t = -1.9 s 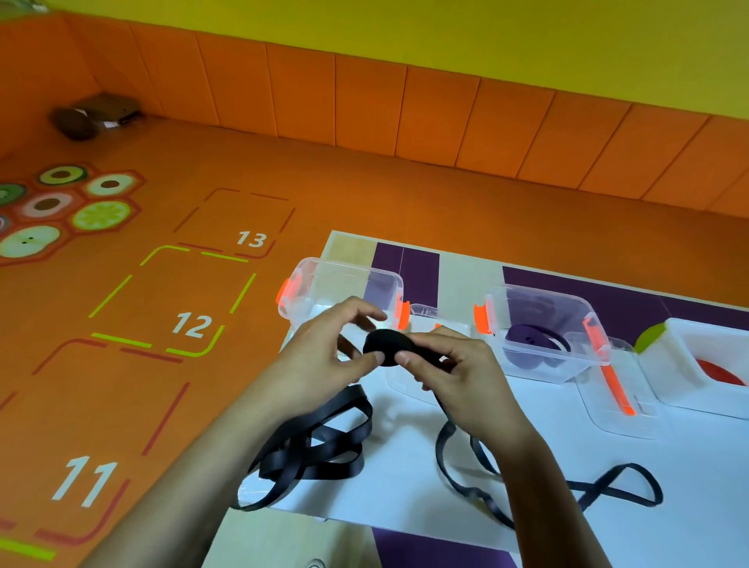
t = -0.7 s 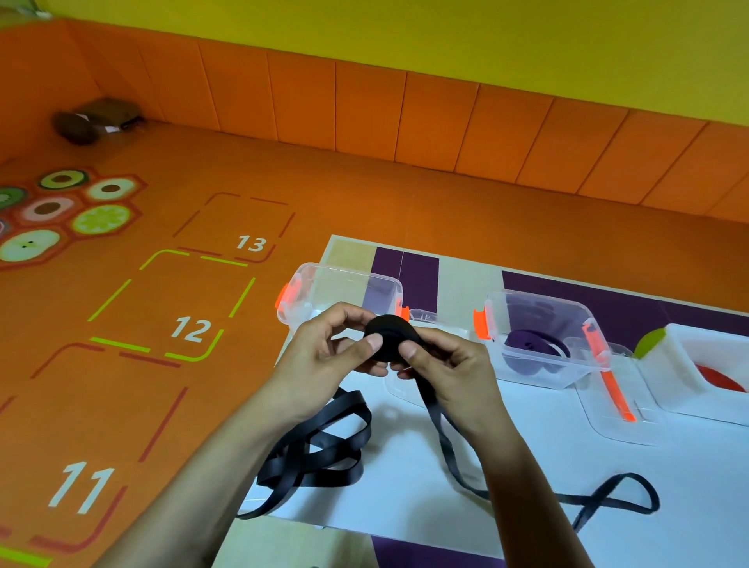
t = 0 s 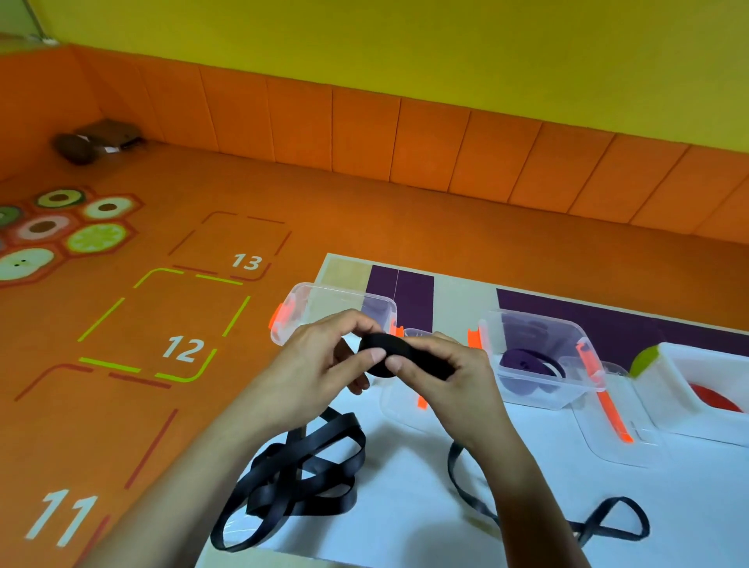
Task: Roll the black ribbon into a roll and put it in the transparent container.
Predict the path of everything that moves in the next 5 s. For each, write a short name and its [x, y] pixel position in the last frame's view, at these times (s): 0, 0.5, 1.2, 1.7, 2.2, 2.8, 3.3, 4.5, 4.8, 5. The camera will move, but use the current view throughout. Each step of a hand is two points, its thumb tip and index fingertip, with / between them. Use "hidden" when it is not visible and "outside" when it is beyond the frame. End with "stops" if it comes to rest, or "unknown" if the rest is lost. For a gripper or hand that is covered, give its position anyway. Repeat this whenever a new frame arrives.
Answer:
black ribbon: [392, 350] [382, 344] [379, 339] [373, 339] [380, 348] [372, 355] [346, 328] [367, 350] [364, 348] [361, 347]
left hand: [378, 351]/[380, 344] [362, 340]/[363, 331] [360, 336]/[364, 327] [352, 339]/[363, 332] [365, 354]/[367, 347] [364, 345]/[366, 339] [333, 316]/[339, 313] [357, 345]/[363, 335] [352, 339]/[357, 332] [349, 340]/[352, 333]
right hand: [391, 360]/[389, 345] [400, 361]/[392, 336] [393, 361]/[397, 381] [399, 347]/[379, 342] [403, 348]/[381, 358] [392, 375]/[389, 353] [429, 373]/[428, 405] [404, 348]/[392, 343] [390, 374]/[386, 358] [401, 370]/[404, 365]

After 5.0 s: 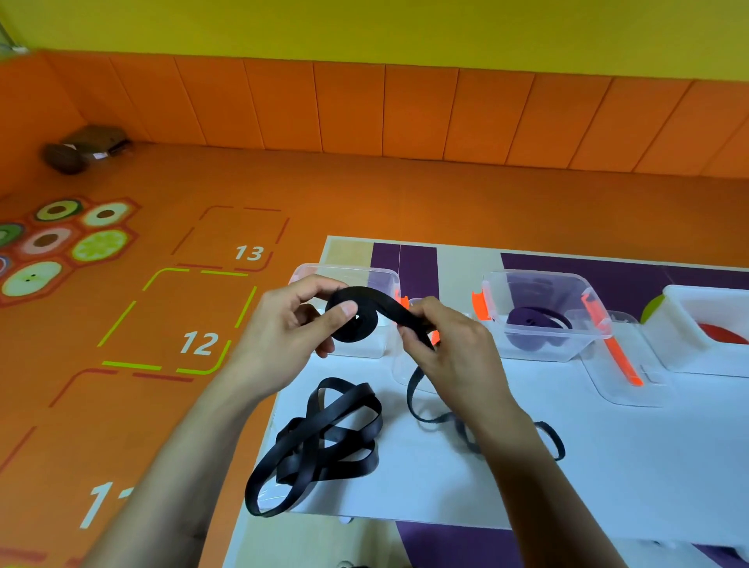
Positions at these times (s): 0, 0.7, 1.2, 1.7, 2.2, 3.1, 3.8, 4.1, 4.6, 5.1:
black ribbon: [362, 312] [290, 260] [335, 288] [393, 336] [384, 331] [396, 329] [383, 331] [382, 313] [379, 309] [388, 307]
left hand: [348, 305]/[352, 299] [274, 246]/[278, 246] [324, 282]/[329, 274] [384, 331]/[389, 317] [372, 323]/[374, 317] [380, 314]/[384, 311] [379, 307]/[383, 311] [366, 292]/[368, 297] stops
right hand: [403, 331]/[406, 326] [496, 487]/[495, 487] [593, 474]/[598, 465] [461, 314]/[450, 309] [397, 336]/[391, 329] [413, 337]/[402, 329] [406, 319]/[387, 324] [419, 326]/[413, 314] [431, 315]/[411, 314] [414, 305]/[390, 306]

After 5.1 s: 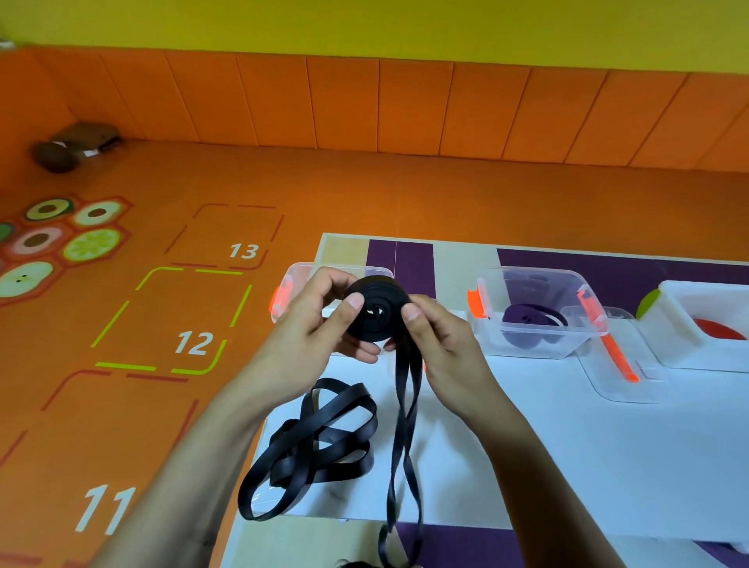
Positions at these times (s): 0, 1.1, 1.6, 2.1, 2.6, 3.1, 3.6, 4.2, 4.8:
black ribbon: [379, 309] [363, 312] [370, 305] [388, 326] [395, 319] [389, 315] [387, 308] [397, 295] [396, 287]
left hand: [359, 295]/[359, 296] [349, 296]/[348, 298] [352, 286]/[354, 290] [366, 319]/[370, 323] [374, 308]/[376, 305] [361, 305]/[365, 302] [359, 296]/[365, 295] [373, 286]/[375, 281] [393, 293]/[402, 279]
right hand: [406, 307]/[381, 308] [420, 319]/[396, 318] [396, 313]/[382, 310] [410, 319]/[395, 323] [416, 316]/[402, 309] [413, 316]/[415, 315] [423, 322]/[431, 320] [426, 293]/[423, 293] [437, 286]/[415, 281]

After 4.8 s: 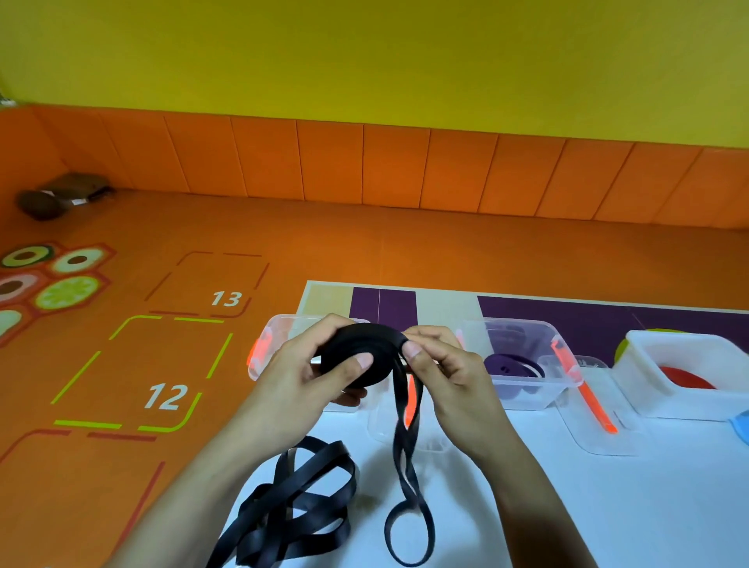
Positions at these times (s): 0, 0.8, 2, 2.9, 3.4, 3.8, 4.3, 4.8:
black ribbon: [367, 348] [358, 303] [331, 296] [293, 289] [368, 335] [383, 358] [382, 357] [378, 390]
left hand: [364, 355]/[372, 340] [355, 303]/[357, 295] [330, 287]/[328, 285] [291, 283]/[286, 275] [364, 332]/[363, 323] [384, 358]/[386, 349] [363, 340]/[381, 340] [381, 378]/[383, 372]
right hand: [407, 347]/[385, 342] [429, 329]/[417, 348] [432, 395]/[408, 391] [453, 522]/[453, 520] [470, 519]/[468, 487] [408, 341]/[396, 341] [405, 362]/[396, 358] [397, 380]/[391, 373]

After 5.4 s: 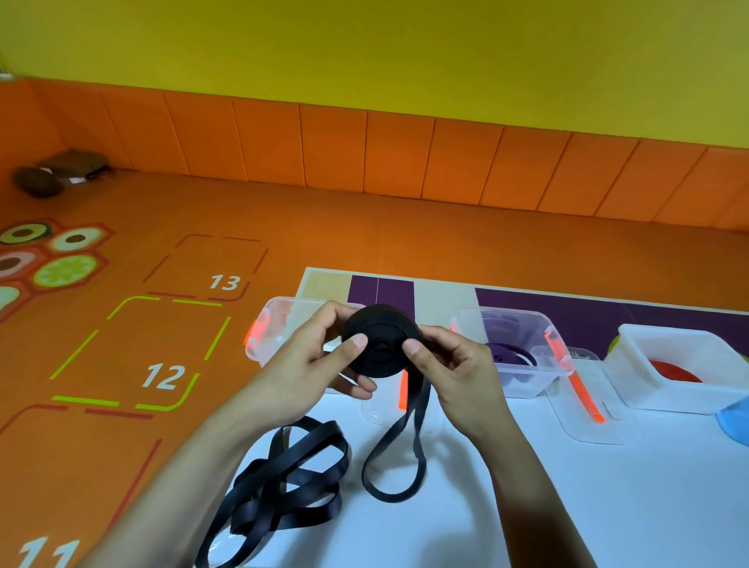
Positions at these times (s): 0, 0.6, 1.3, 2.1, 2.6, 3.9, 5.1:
black ribbon: [383, 341] [379, 347] [373, 354] [354, 370] [381, 391] [387, 437] [417, 473]
left hand: [360, 336]/[364, 330] [367, 335]/[370, 328] [362, 345]/[366, 341] [348, 342]/[344, 349] [363, 402]/[360, 403] [325, 479]/[317, 503] [336, 472]/[326, 459]
right hand: [407, 343]/[400, 334] [402, 350]/[397, 339] [390, 346]/[386, 329] [387, 353]/[383, 346] [396, 400]/[394, 404] [455, 422]/[451, 442] [492, 481]/[489, 494]

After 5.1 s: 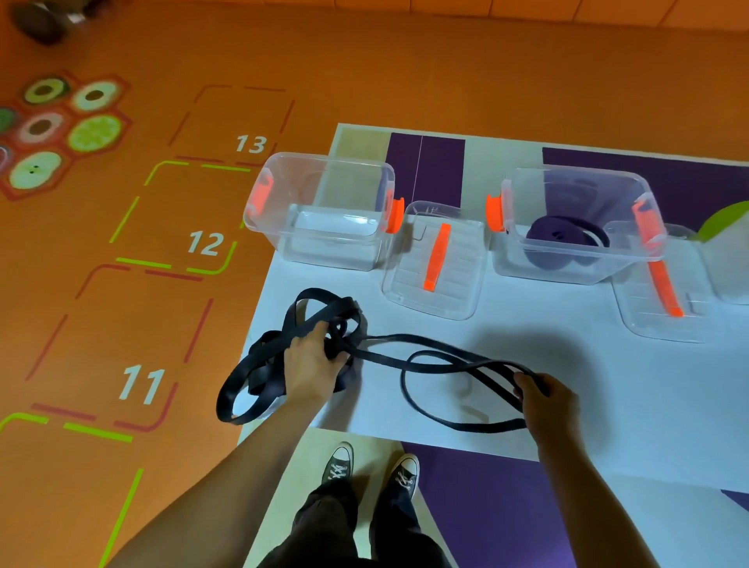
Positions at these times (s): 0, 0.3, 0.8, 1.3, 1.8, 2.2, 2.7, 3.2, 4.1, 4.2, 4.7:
black ribbon: [433, 361] [424, 348] [399, 302] [395, 235] [350, 253] [328, 198] [353, 194] [328, 197] [344, 222] [355, 239] [343, 231]
left hand: [346, 352]/[334, 339] [377, 343]/[382, 316] [404, 308]/[405, 291] [369, 247]/[367, 217] [347, 258]/[347, 226] [310, 196]/[310, 177] [331, 203]/[330, 204] [300, 180]/[319, 167] [307, 218]/[320, 234] [325, 241]/[326, 252] [308, 214]/[312, 203]
right hand: [520, 377]/[514, 388] [524, 362]/[540, 348] [419, 295]/[413, 283] [430, 230]/[419, 214] [377, 243]/[358, 237] [381, 222]/[377, 213] [395, 192]/[384, 194] [361, 185]/[355, 160] [383, 196]/[367, 197] [389, 211]/[369, 207] [377, 233]/[371, 225]

